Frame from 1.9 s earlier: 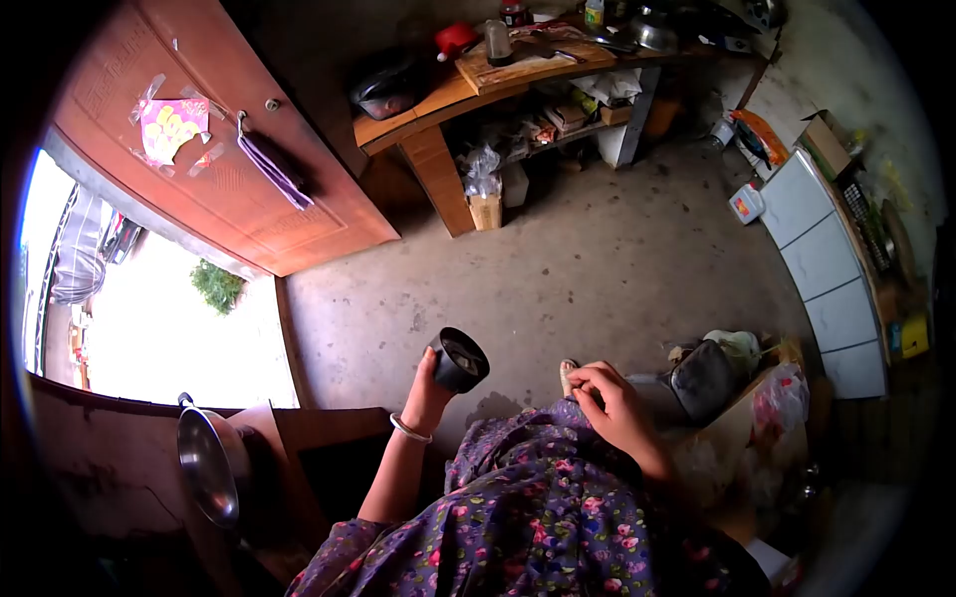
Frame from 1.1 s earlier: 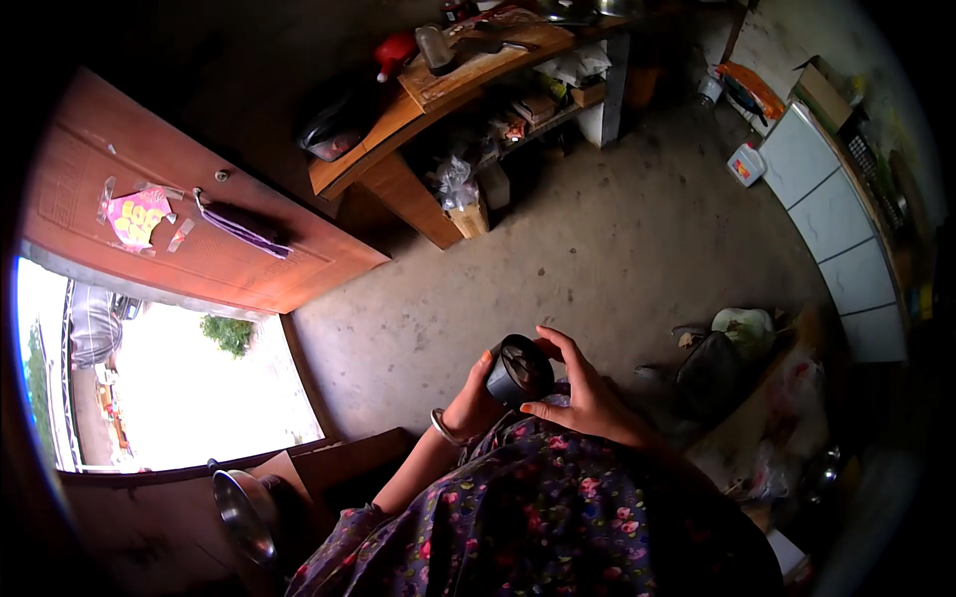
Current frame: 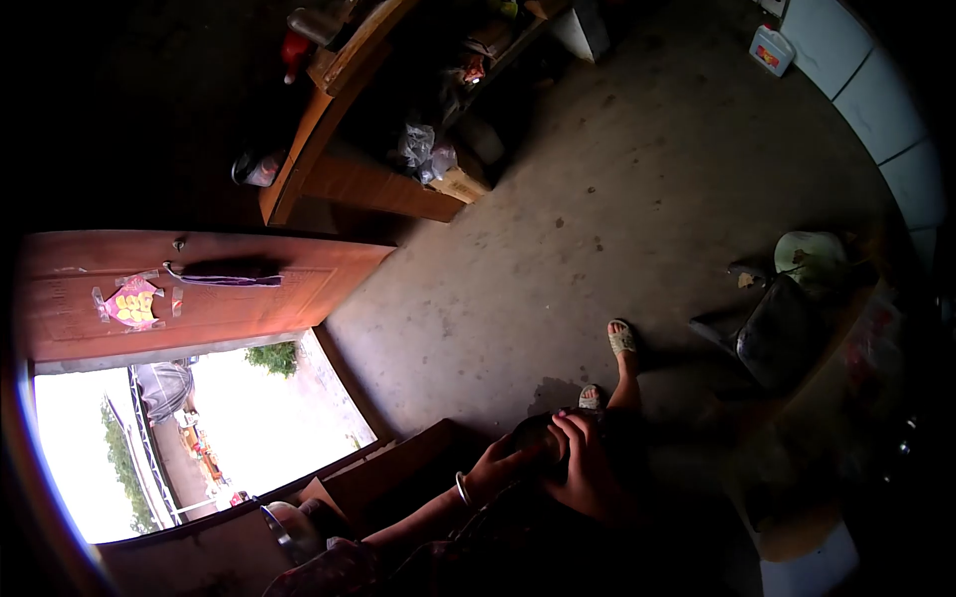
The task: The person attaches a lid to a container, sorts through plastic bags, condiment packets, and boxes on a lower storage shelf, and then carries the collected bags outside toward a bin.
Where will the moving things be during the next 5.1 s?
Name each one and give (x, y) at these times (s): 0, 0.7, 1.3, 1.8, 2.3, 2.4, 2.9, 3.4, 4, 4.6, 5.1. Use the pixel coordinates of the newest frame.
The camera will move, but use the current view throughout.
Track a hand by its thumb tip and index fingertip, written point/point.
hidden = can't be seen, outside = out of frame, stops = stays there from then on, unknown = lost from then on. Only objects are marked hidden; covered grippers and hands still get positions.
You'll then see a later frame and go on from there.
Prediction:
black round blender lid: (535, 443) (560, 423) (570, 405) (505, 341) (368, 280) (360, 265) (386, 247) (407, 216) (417, 213) (397, 177) (397, 175)
left hand: (532, 448)/(541, 436) (551, 427)/(555, 419) (543, 397)/(569, 401) (471, 325)/(520, 318) (347, 288)/(376, 265) (341, 274)/(366, 252) (371, 259)/(388, 240) (393, 228)/(403, 212) (404, 222)/(413, 209) (387, 181)/(392, 170) (393, 170)/(393, 167)
right hand: (541, 474)/(556, 419) (555, 446)/(579, 392) (566, 431)/(592, 372) (522, 355)/(531, 284) (413, 168)/(402, 152) (409, 148)/(400, 131) (390, 103)/(385, 89) (345, 93)/(342, 74) (339, 87)/(335, 77) (403, 132)/(399, 126) (409, 162)/(389, 139)

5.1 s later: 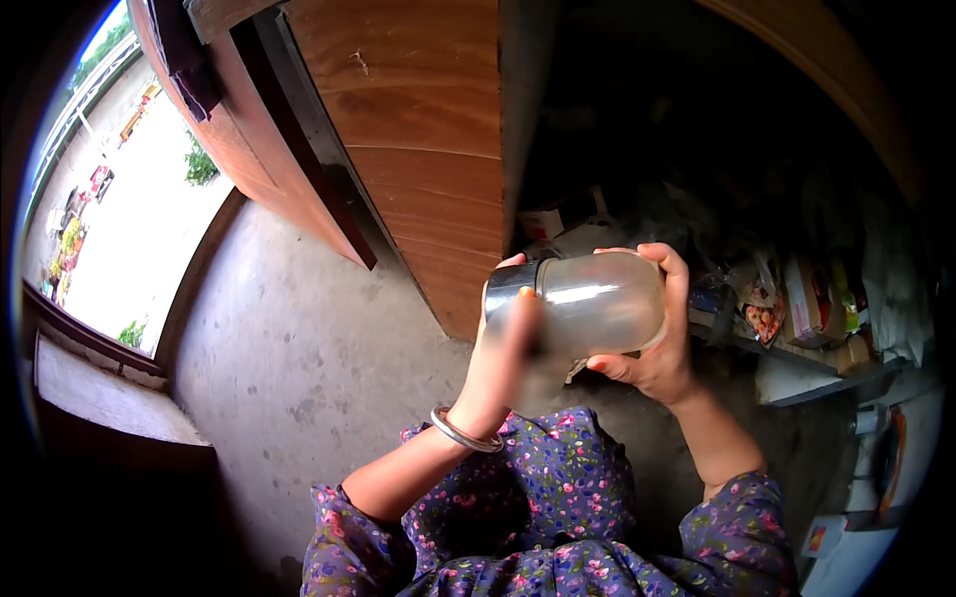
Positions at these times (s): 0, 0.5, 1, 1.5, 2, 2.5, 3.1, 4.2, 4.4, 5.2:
black round blender lid: (512, 306) (526, 334) (539, 318) (517, 322) (511, 323) (528, 341) (527, 336) (537, 332) (562, 335) hidden
translucent plastic jar: (600, 304) (602, 329) (609, 320) (599, 327) (594, 329) (598, 352) (612, 348) (625, 335) (642, 331) hidden
left hand: (528, 296)/(527, 267) (513, 289)/(559, 299) (575, 356)/(524, 247) (539, 314)/(517, 263) (546, 349)/(500, 251) (561, 385)/(522, 266) (561, 376)/(512, 265) (580, 374)/(526, 273) (603, 392)/(548, 272) (427, 433)/(426, 416)
right hand: (586, 370)/(639, 248) (591, 380)/(635, 295) (605, 357)/(630, 279) (578, 382)/(640, 284) (584, 397)/(651, 287) (662, 320)/(597, 295) (642, 404)/(647, 277) (610, 432)/(664, 286) (632, 396)/(675, 280) (590, 32)/(596, 3)

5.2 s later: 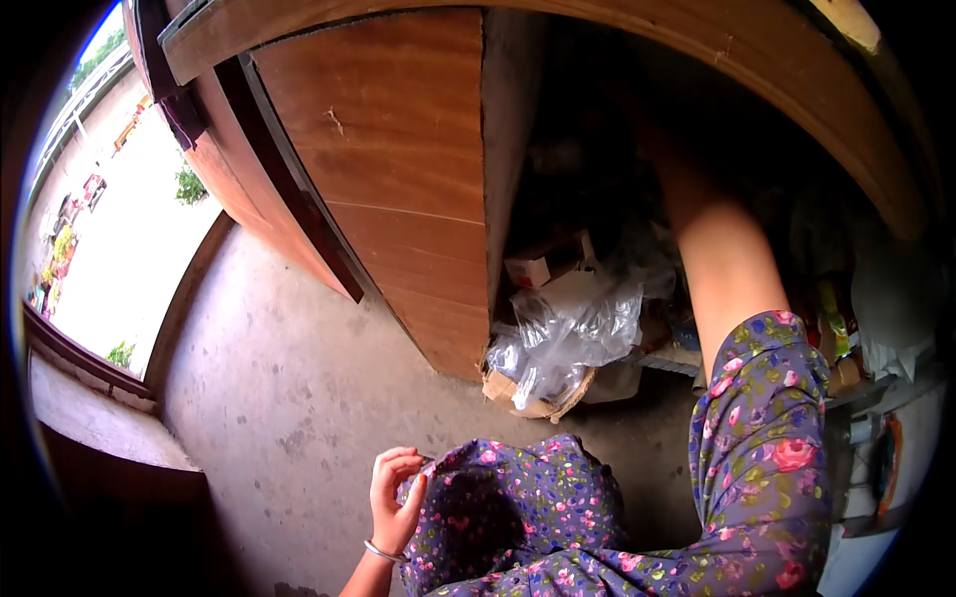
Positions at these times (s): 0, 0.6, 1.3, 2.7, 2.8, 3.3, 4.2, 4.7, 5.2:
small clear plastic bag: (597, 318) (597, 318) (596, 342) (610, 354) (623, 358) (640, 356) (623, 341) (632, 340) (632, 340)
small open white and red carton: (545, 261) (545, 261) (545, 261) (533, 245) (542, 250) (561, 254) (600, 294) (559, 248) (559, 250)
left hand: (421, 477)/(419, 461) (450, 450)/(452, 438) (561, 346)/(556, 310) (528, 301)/(524, 300) (548, 299)/(531, 294) (544, 298)/(537, 274) (516, 378)/(519, 329) (522, 242)/(519, 219) (523, 265)/(520, 249)
right hand: (583, 65)/(590, 34) (582, 85)/(585, 63) (626, 360)/(627, 345) (616, 336)/(593, 287) (632, 344)/(604, 318) (654, 344)/(630, 324) (636, 316)/(639, 282) (627, 231)/(621, 222) (592, 178)/(585, 171)

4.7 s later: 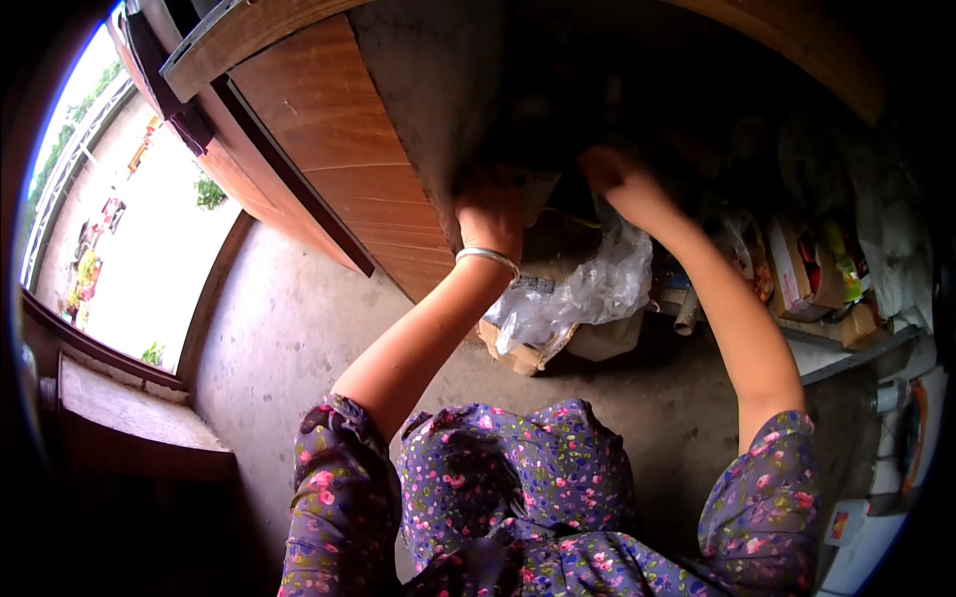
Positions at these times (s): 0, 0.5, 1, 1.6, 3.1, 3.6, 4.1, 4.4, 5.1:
small clear plastic bag: (609, 275) (609, 275) (609, 275) (609, 275) (603, 289) (685, 110) (625, 233) (516, 245) (549, 304)
thin brown twig: hidden hidden hidden hidden hidden (589, 223) (607, 228) (589, 239) (551, 263)
left hand: (492, 192)/(487, 171) (490, 211)/(487, 197) (505, 233)/(503, 228) (556, 241)/(537, 221) (592, 327)/(587, 251) (580, 226)/(539, 161) (619, 268)/(611, 231) (494, 282)/(498, 250) (572, 302)/(560, 292)
right hand: (588, 169)/(583, 162) (556, 127)/(551, 123) (497, 123)/(481, 115) (570, 155)/(558, 150) (643, 271)/(611, 244) (717, 99)/(695, 94) (597, 264)/(575, 254) (650, 278)/(652, 248) (731, 298)/(739, 273)

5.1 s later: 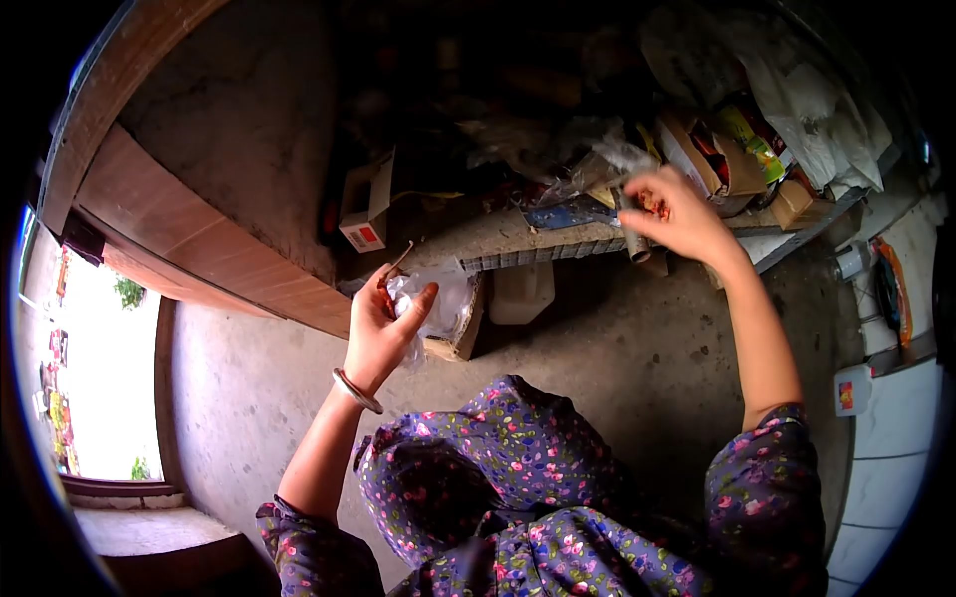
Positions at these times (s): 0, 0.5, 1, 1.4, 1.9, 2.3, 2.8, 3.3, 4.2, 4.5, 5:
small clear plastic bag: (409, 303) (421, 300) (507, 228) (521, 286) (448, 332) (449, 325) (466, 278) (543, 222) (477, 242) (530, 246) (513, 342)
crumpled grayish transparent plastic bag: (590, 161) (590, 161) (590, 161) (590, 161) (590, 161) (517, 155) (593, 122) (525, 162) (597, 109) (568, 167) (540, 152)
silver scissors: hidden hidden (615, 149) (564, 175) (393, 224) hidden hidden hidden hidden hidden hidden
thin brown twig: (399, 258) (412, 270) (505, 189) (464, 247) (419, 314) (421, 310) (452, 248) (462, 235) (481, 215) (495, 255) (519, 322)
left hand: (435, 291)/(421, 284) (433, 304)/(421, 281) (503, 229)/(505, 185) (509, 290)/(518, 250) (437, 340)/(438, 306) (442, 334)/(441, 307) (455, 282)/(457, 244) (536, 233)/(521, 194) (473, 248)/(478, 212) (518, 240)/(520, 211) (498, 345)/(513, 316)
right hand: (629, 223)/(631, 192) (535, 109)/(521, 98) (608, 137)/(605, 139) (599, 163)/(585, 164) (380, 204)/(375, 203) (537, 165)/(536, 116) (596, 41)/(584, 23) (577, 239)/(541, 141) (680, 24)/(665, 17) (611, 179)/(621, 100) (540, 221)/(531, 204)

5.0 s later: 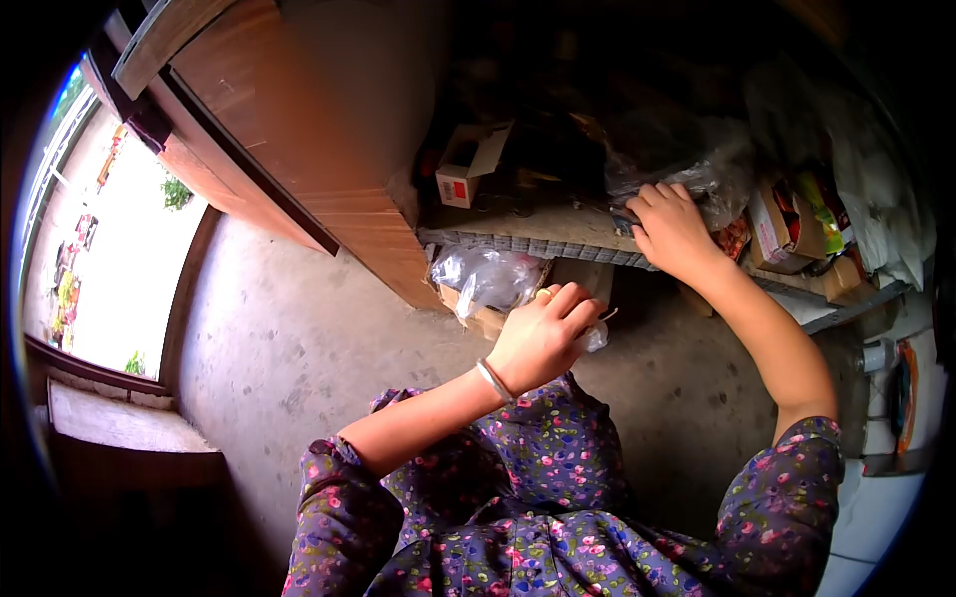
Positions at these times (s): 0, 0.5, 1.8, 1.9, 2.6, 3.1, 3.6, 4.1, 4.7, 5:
small clear plastic bag: (592, 333) (501, 348) (513, 287) (561, 271) (340, 352) (357, 366) (385, 375) (444, 295) (343, 354) (367, 356)
crumpled grayish transparent plastic bag: (690, 167) (690, 167) (686, 138) (639, 142) (310, 317) (324, 331) (367, 329) (436, 268) (347, 344) (365, 346)
small open white and red carton: (469, 164) (469, 164) (469, 164) (469, 164) (487, 149) (519, 169) stops
slim silver metal tool: (623, 218) (527, 171) hidden hidden hidden (544, 148) (488, 189) (489, 254) (490, 312) (492, 309)
thin brown twig: (605, 315) (505, 328) (496, 262) (523, 218) hidden hidden hidden hidden hidden hidden
left hand: (576, 333)/(602, 307) (498, 355)/(512, 322) (519, 288)/(496, 222) (556, 247)/(493, 184) (315, 332)/(338, 319) (335, 338)/(354, 325) (362, 332)/(386, 317) (432, 289)/(440, 288) (338, 356)/(342, 349) (360, 359)/(366, 347)
right hand: (639, 227)/(635, 209) (511, 136)/(504, 164) (706, 133)/(698, 130) (668, 146)/(658, 143) (424, 181)/(412, 145) (538, 157)/(535, 131) (475, 194)/(461, 164) (451, 203)/(443, 174) (506, 321)/(511, 303) (501, 317)/(503, 303)

